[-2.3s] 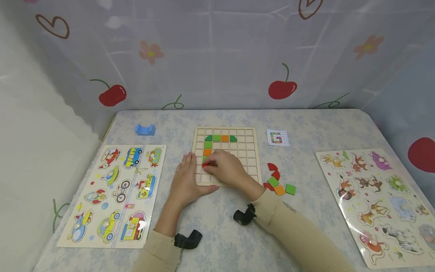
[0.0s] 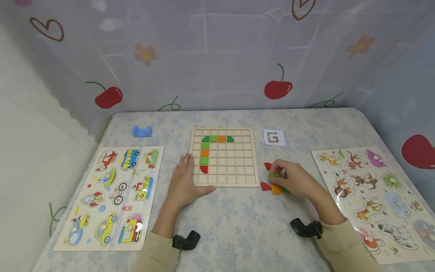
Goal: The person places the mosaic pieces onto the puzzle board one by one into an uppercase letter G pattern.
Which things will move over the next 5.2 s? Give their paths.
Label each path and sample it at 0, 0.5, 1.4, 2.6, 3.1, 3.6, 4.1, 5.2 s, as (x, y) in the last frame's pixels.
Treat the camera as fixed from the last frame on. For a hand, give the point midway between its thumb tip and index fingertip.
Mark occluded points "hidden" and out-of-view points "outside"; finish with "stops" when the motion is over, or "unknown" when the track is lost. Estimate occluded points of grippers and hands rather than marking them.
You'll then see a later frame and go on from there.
green square mosaic piece: (274, 177) (249, 165) (214, 165) (212, 169) stops
orange square mosaic piece: (276, 190) (276, 190) (276, 190) (276, 190) (276, 188) (274, 178) (238, 169) (222, 170)
right hand: (271, 178) (248, 168) (213, 167) (258, 176) (275, 190) (272, 181) (238, 169) (228, 170)

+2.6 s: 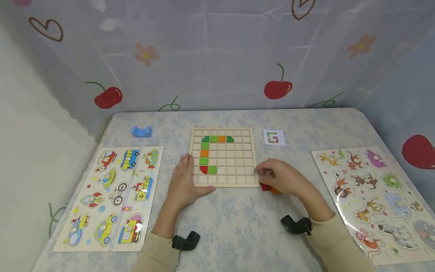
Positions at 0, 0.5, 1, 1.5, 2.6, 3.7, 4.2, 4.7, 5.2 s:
orange square mosaic piece: (275, 190) (276, 188) (274, 178) (238, 169) (222, 170) stops
red quarter-circle mosaic piece: (265, 187) (265, 187) (265, 187) (265, 187) hidden (267, 186) (268, 188) (271, 190) (242, 169)
right hand: (258, 176) (275, 191) (272, 181) (238, 169) (228, 170) (268, 189) (268, 191) (271, 190) (244, 171)

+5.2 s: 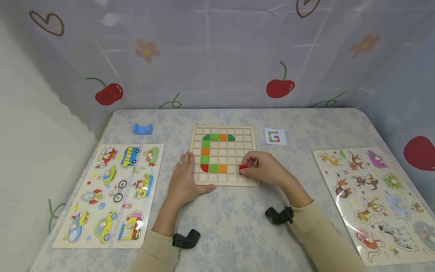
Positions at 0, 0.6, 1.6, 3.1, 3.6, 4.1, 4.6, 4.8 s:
red quarter-circle mosaic piece: (243, 168) (232, 167) stops
green square mosaic piece: (288, 186) (288, 186) hidden (236, 161) (232, 160) stops
right hand: (245, 170) (232, 170) (273, 180) (238, 161) (233, 160) (233, 162) (266, 152) (275, 157)

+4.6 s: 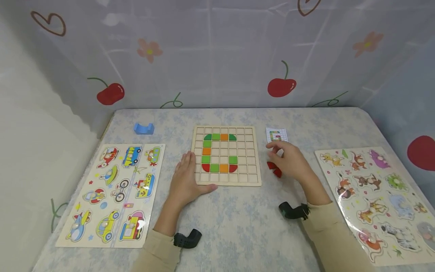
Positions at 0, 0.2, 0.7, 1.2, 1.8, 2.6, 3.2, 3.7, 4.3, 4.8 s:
red quarter-circle mosaic piece: (277, 172) (277, 172) (279, 171) (275, 163) (236, 151) (233, 152) stops
red quarter-circle mosaic piece: (271, 165) (271, 165) (271, 165) (271, 165) hidden hidden (271, 164) (270, 163) (267, 160) (243, 151)
right hand: (268, 152) (276, 157) (279, 173) (274, 164) (237, 151) (238, 152) (269, 164) (270, 164) (270, 161) (245, 151)

